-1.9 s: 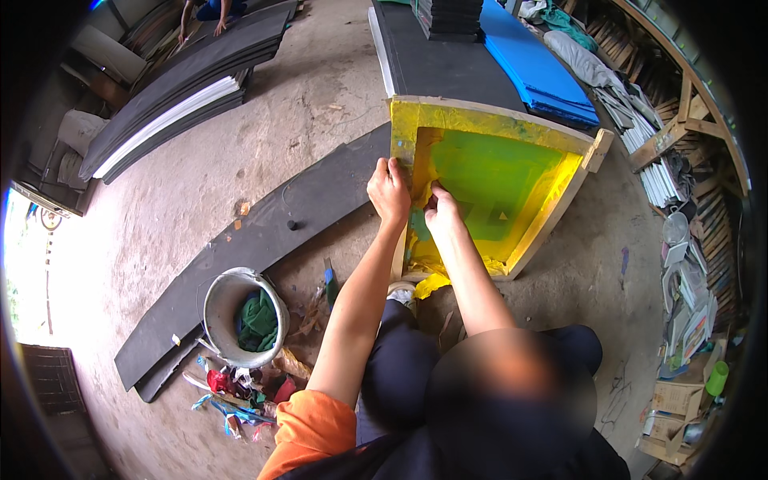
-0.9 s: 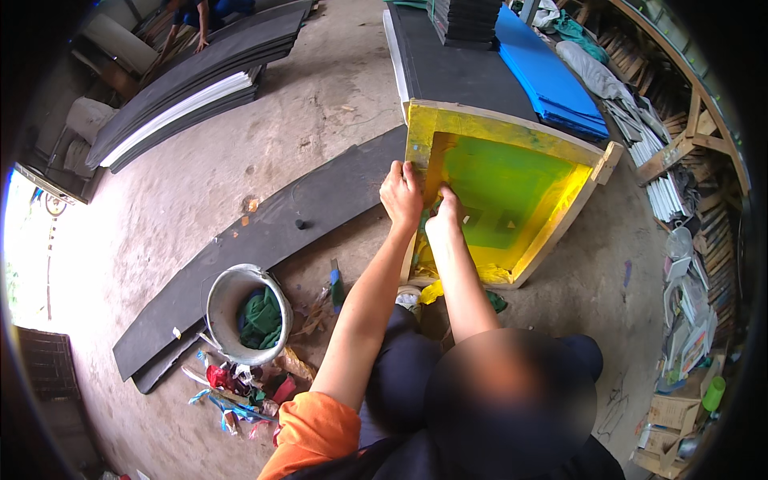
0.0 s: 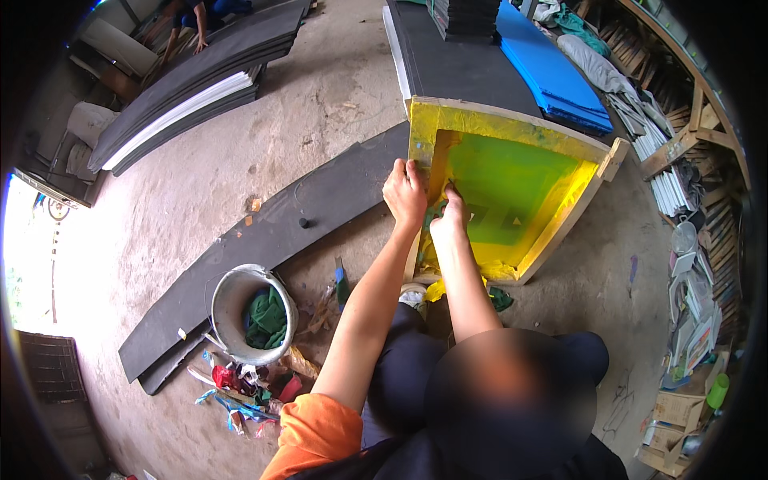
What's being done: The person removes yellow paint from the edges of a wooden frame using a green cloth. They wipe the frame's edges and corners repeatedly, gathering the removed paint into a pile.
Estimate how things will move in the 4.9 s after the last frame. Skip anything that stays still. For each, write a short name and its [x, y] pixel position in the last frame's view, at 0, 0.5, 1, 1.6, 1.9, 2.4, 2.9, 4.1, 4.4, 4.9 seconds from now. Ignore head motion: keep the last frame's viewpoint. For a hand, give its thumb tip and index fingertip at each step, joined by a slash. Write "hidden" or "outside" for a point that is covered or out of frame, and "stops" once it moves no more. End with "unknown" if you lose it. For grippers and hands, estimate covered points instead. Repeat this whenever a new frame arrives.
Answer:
right hand: [451, 181]/[449, 178] [450, 170]/[447, 171] [448, 181]/[448, 181] [446, 175]/[447, 172] [451, 173]/[453, 173] [458, 185]/[459, 190] [437, 203]/[445, 206] [436, 197]/[436, 184] [431, 196]/[430, 184] [429, 194]/[430, 186]

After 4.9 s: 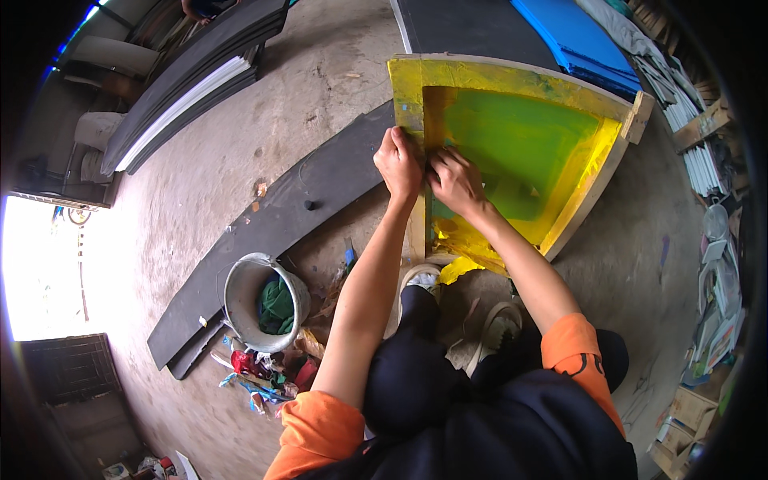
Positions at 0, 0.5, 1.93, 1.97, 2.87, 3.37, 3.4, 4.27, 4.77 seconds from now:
long curved strip of dried yellow paint: [456, 269] [456, 269] [456, 269] [456, 269] [559, 237] [481, 282] stops
crumpled strip of dried yellow paint: hidden hidden [444, 231] [444, 233] [482, 232] [444, 253] stops
left hand: [393, 127]/[405, 143] [393, 124]/[404, 136] [396, 129]/[404, 140] [396, 132]/[404, 141] [407, 163]/[408, 172] [410, 159]/[412, 172] [409, 160]/[412, 173] [409, 169]/[415, 184] [423, 199]/[405, 193]
right hand: [431, 170]/[431, 161] [457, 190]/[460, 184] [447, 242]/[459, 231] [445, 243]/[455, 233] [516, 234]/[514, 234] [503, 207]/[513, 206] [492, 209]/[504, 211] [456, 220]/[448, 211] [449, 216]/[445, 210]

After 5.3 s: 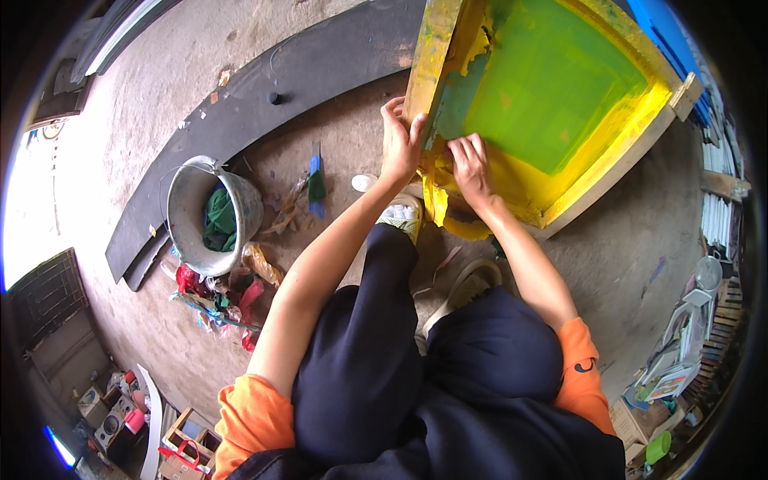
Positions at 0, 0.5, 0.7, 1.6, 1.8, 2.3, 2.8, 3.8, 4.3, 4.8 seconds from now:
right hand: [459, 155]/[450, 144] [456, 147]/[454, 133] [454, 144]/[450, 134] [452, 162]/[450, 151] [461, 166]/[457, 156] [465, 172]/[457, 166] [475, 180]/[469, 175] [452, 150]/[450, 140] [450, 156]/[452, 142] [449, 145]/[447, 135]

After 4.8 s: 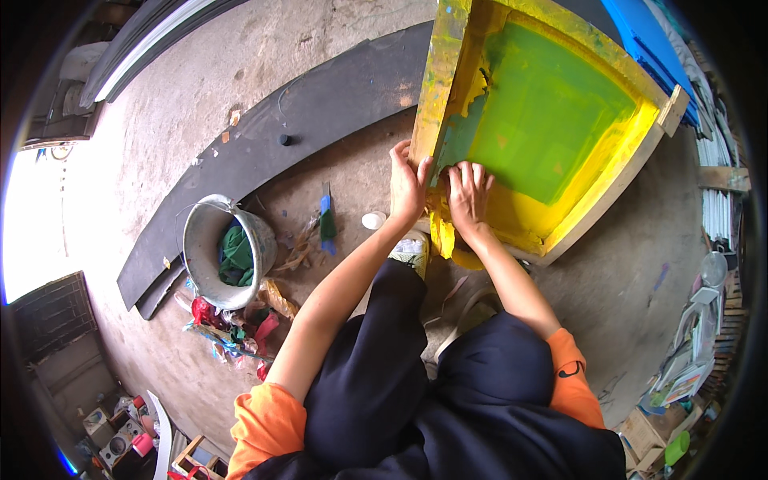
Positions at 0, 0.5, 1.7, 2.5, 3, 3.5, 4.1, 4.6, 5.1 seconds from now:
right hand: [453, 181]/[450, 171] [456, 183]/[453, 172] [444, 207]/[440, 198] [461, 189]/[456, 180] [454, 185]/[451, 175] [454, 181]/[452, 172] [455, 180]/[454, 172] [452, 186]/[450, 179] [455, 196]/[446, 178]

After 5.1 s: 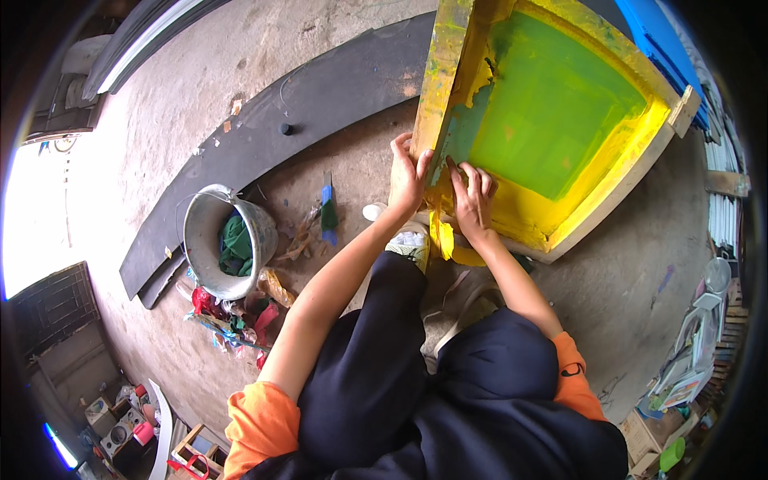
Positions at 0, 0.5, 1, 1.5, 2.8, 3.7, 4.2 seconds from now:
wooden screen-printing frame with green mesh: [544, 118] [543, 117] [543, 118] [544, 121] [535, 113] [531, 131] [520, 122]
left hand: [430, 152]/[409, 137] [430, 151]/[410, 136] [423, 123]/[421, 132] [419, 124]/[417, 138] [403, 119]/[408, 137] [414, 128]/[411, 130] [417, 101]/[405, 104]
right hand: [459, 189]/[451, 170] [481, 193]/[470, 177] [477, 195]/[470, 192] [489, 200]/[491, 195] [496, 187]/[494, 201] [486, 198]/[501, 188] [486, 193]/[489, 192]

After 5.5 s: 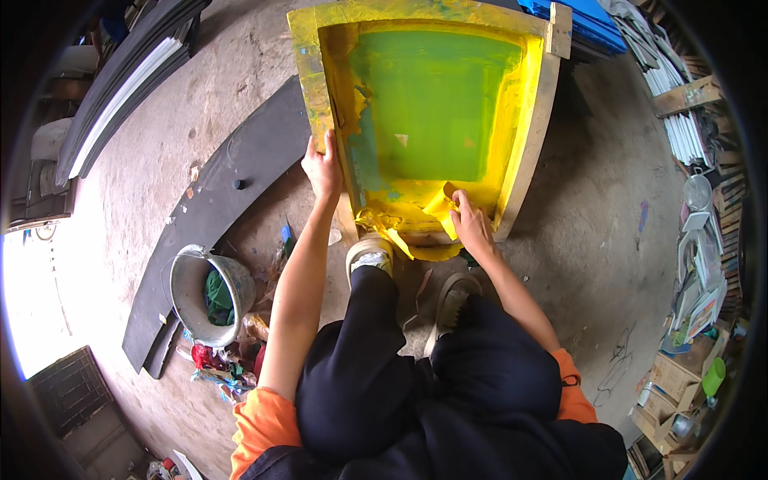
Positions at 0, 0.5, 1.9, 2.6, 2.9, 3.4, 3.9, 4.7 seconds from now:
wooden screen-printing frame with green mesh: [426, 120] [431, 118] [418, 120] [400, 120] [401, 115] [405, 115] [408, 115] [414, 116]
left hand: [328, 130]/[325, 136] [332, 130]/[316, 133] [320, 134]/[324, 144] [303, 146]/[311, 155] [303, 143]/[309, 153] [311, 142]/[309, 150] [441, 192]/[469, 179] [438, 185]/[471, 173]
right hand: [452, 211]/[457, 199] [452, 221]/[447, 205] [453, 198]/[468, 188] [459, 179]/[463, 185] [467, 189]/[472, 197] [460, 170]/[470, 188] [463, 183]/[465, 187] [470, 203]/[470, 208]

